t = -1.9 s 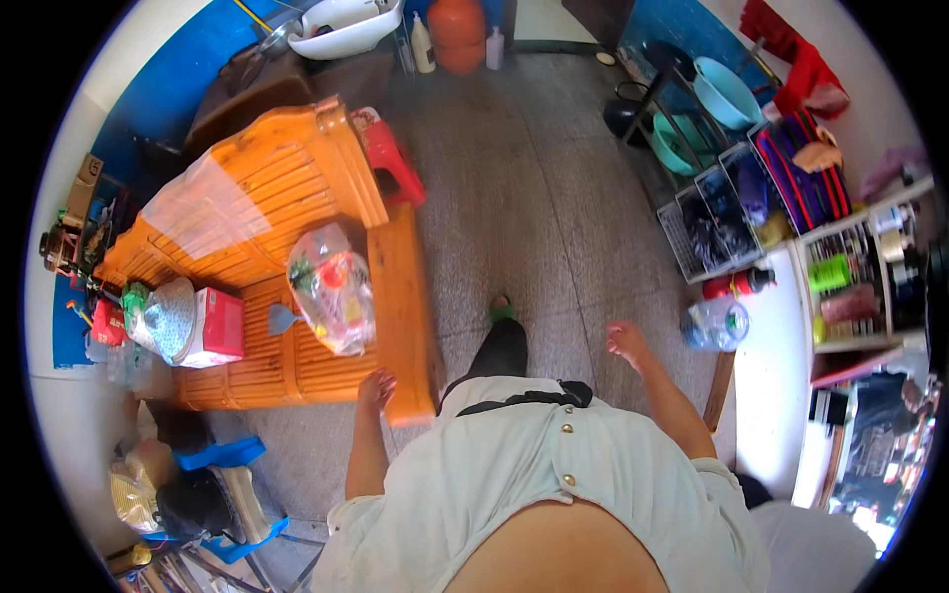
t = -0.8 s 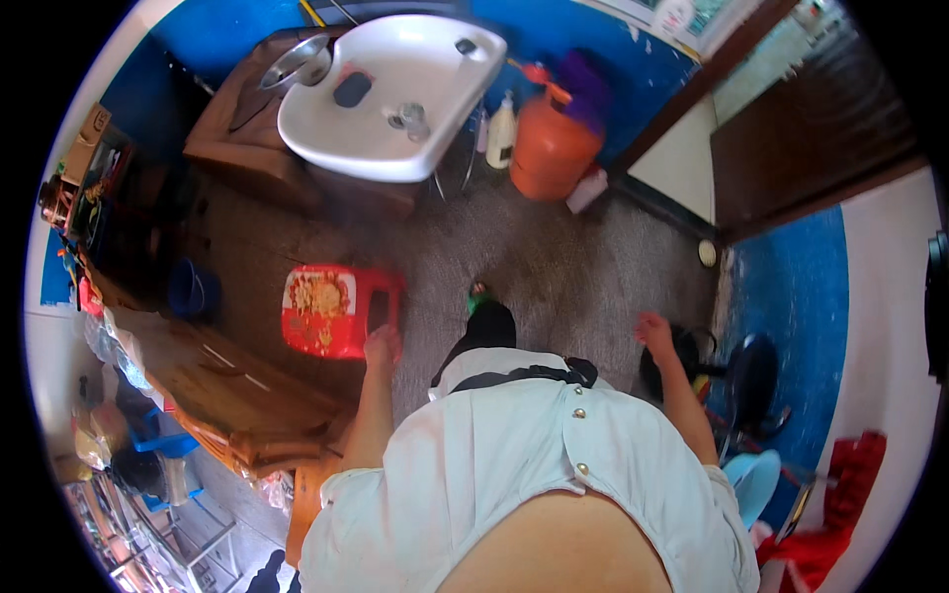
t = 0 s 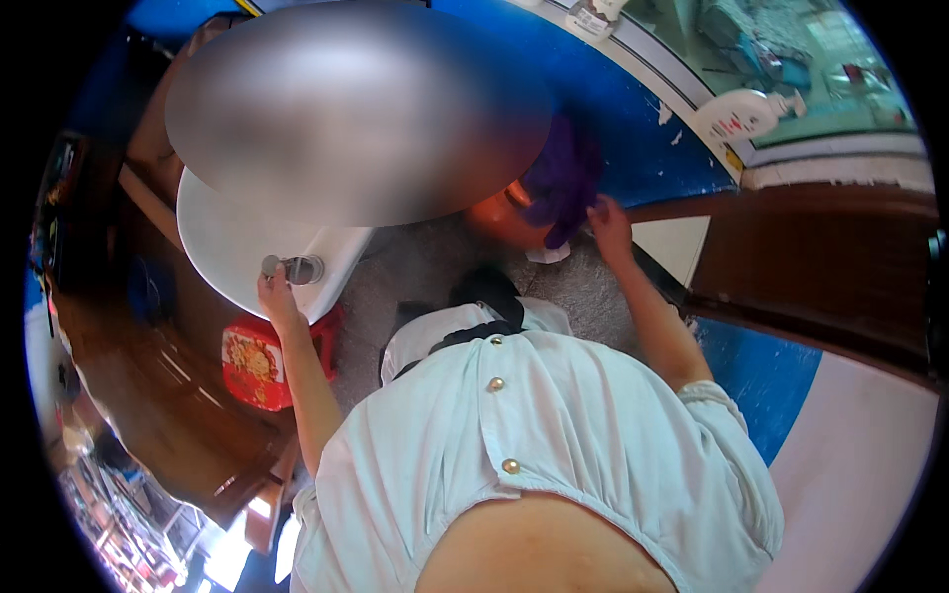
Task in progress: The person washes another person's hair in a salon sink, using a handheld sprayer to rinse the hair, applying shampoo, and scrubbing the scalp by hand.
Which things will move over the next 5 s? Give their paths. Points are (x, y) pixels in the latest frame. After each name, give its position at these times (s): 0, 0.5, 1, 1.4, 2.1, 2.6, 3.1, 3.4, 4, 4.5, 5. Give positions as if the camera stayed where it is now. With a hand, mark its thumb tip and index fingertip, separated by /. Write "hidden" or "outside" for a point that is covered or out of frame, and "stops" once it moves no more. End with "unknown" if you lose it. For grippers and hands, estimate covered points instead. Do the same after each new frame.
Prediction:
purple towel: (564, 178) (598, 153) (597, 365) (519, 492) (538, 493) (539, 463) (544, 466) (547, 501) (456, 546) (360, 563) (293, 557)
left hand: (275, 263)/(274, 259) (381, 292)/(365, 280) (586, 363)/(571, 337) (543, 475)/(529, 452) (544, 523)/(528, 503) (551, 489)/(523, 474) (566, 490)/(507, 448) (574, 531)/(510, 523) (475, 592)/(401, 559) (348, 582)/(320, 582) (303, 590)/(299, 589)
right hand: (586, 211)/(595, 199) (640, 117)/(632, 113) (636, 361)/(611, 325) (507, 473)/(466, 465) (545, 453)/(526, 467) (571, 452)/(514, 456) (568, 468)/(538, 482) (587, 502)/(547, 514) (442, 551)/(425, 547) (374, 582)/(369, 564) (275, 581)/(280, 571)

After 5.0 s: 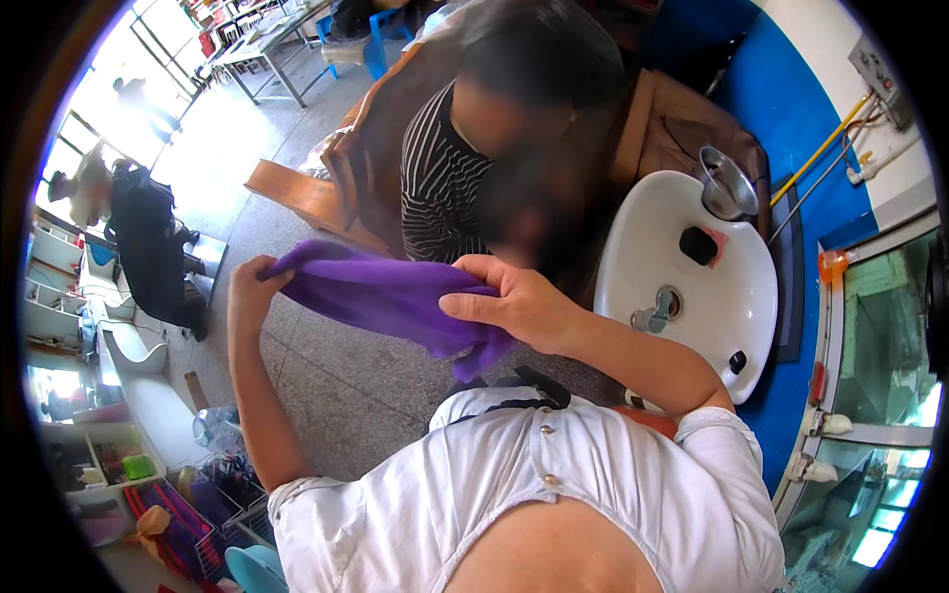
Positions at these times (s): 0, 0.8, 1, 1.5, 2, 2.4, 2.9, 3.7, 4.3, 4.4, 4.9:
purple towel: (393, 301) (491, 140) (497, 154) (494, 156) (489, 139) (478, 118) (473, 153) (509, 142) (568, 190) stops
left hand: (281, 273)/(277, 264) (549, 58)/(556, 53) (541, 104)/(557, 99) (525, 118)/(539, 125) (490, 97)/(497, 103) (477, 82)/(472, 85) (508, 110)/(533, 107) (554, 171)/(559, 133) (645, 230)/(659, 187) (648, 234)/(662, 189) (663, 253)/(672, 198)
right hand: (438, 303)/(429, 304) (523, 204)/(543, 187) (520, 213)/(544, 185) (513, 187)/(533, 165) (483, 161)/(516, 132) (450, 122)/(451, 120) (540, 214)/(540, 212) (632, 300)/(627, 299) (696, 349)/(698, 350) (699, 355)/(703, 356) (717, 381)/(727, 363)

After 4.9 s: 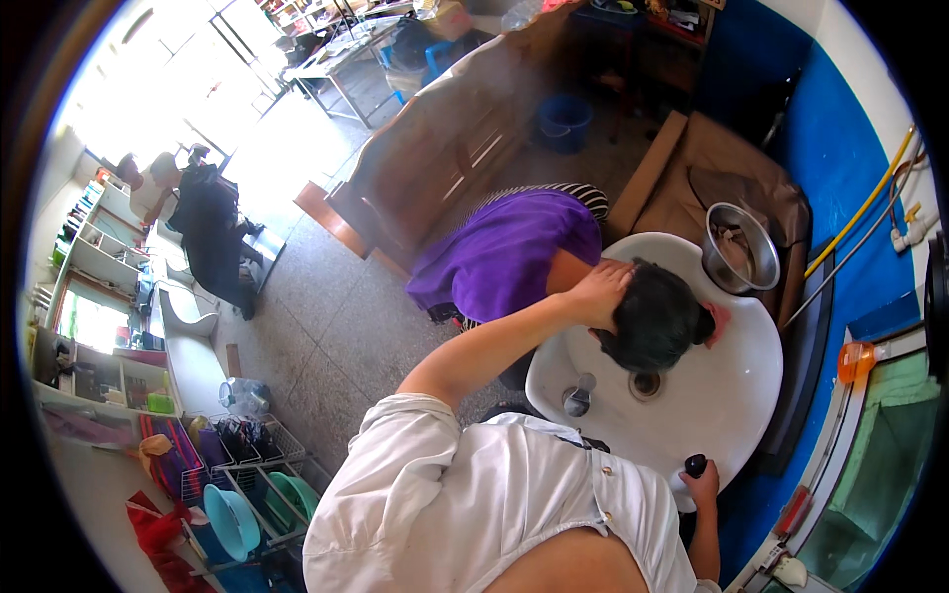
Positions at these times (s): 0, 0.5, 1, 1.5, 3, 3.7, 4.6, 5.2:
black handheld sprayer with metal hose: (695, 466) (716, 403) (691, 301) (694, 292) (628, 234) (657, 257) (672, 275) (685, 286)
left hand: (612, 331)/(635, 269) (646, 337)/(676, 291) (679, 343)/(679, 302) (687, 302)/(680, 284) (628, 248)/(617, 232) (653, 267)/(644, 254) (667, 289)/(659, 271) (674, 293)/(666, 277)
right hand: (682, 479)/(702, 461) (711, 409)/(733, 393) (684, 307)/(698, 279) (691, 304)/(692, 293) (648, 296)/(644, 290) (639, 289)/(635, 283) (656, 301)/(652, 294) (679, 308)/(677, 307)

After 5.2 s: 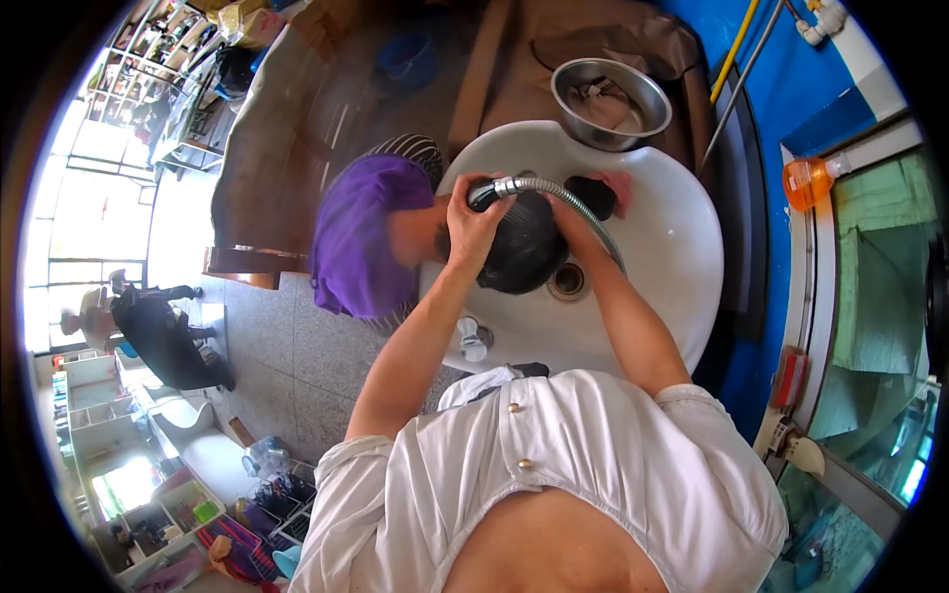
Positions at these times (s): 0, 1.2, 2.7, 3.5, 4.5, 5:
black handheld sprayer with metal hose: (485, 194) (440, 200) (563, 302) (549, 317) (561, 318) (561, 320)
left hand: (508, 195)/(491, 181) (464, 196)/(446, 185) (558, 315)/(560, 295) (537, 335)/(536, 319) (550, 335)/(546, 321) (550, 336)/(545, 323)
right hand: (539, 201)/(538, 199) (473, 209)/(474, 195) (615, 445)/(631, 461) (608, 444)/(621, 454) stops

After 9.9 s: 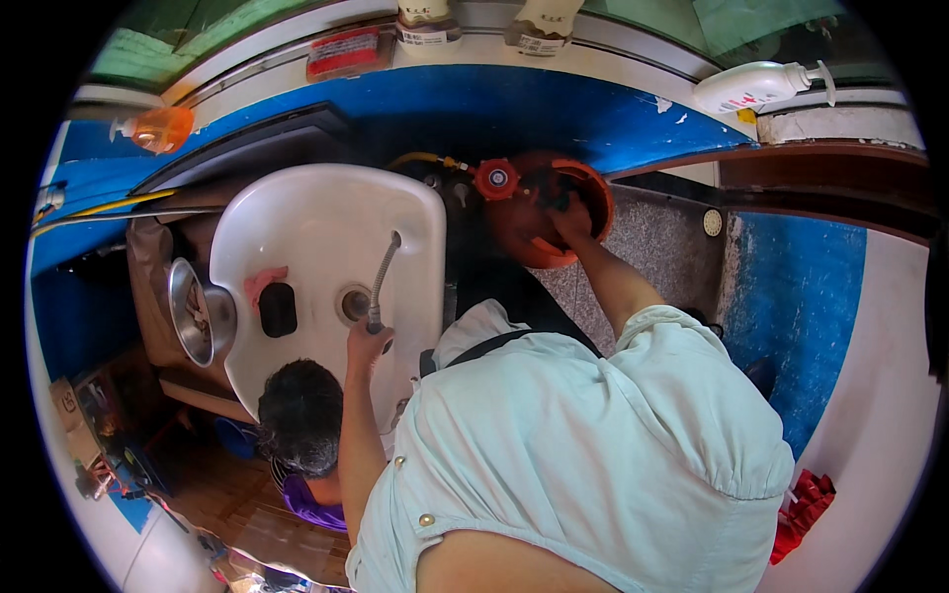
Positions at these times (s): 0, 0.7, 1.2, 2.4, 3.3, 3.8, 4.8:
black handheld sprayer with metal hose: (374, 325) (385, 312) (382, 312) (380, 312) (342, 328) (278, 354) (247, 423)
gas cylinder valve knob: (556, 199) (559, 191) (564, 190) (564, 190) (537, 207) hidden hidden
left hand: (390, 332)/(381, 332) (401, 321)/(391, 322) (400, 322)/(389, 323) (395, 321)/(384, 318) (354, 320)/(338, 319) (280, 367)/(283, 356) (263, 417)/(238, 433)
right hand: (544, 208)/(564, 190) (551, 199)/(570, 183) (558, 198)/(578, 186) (557, 198)/(571, 174) (342, 303)/(334, 307) (251, 333)/(247, 339) (250, 371)/(250, 372)

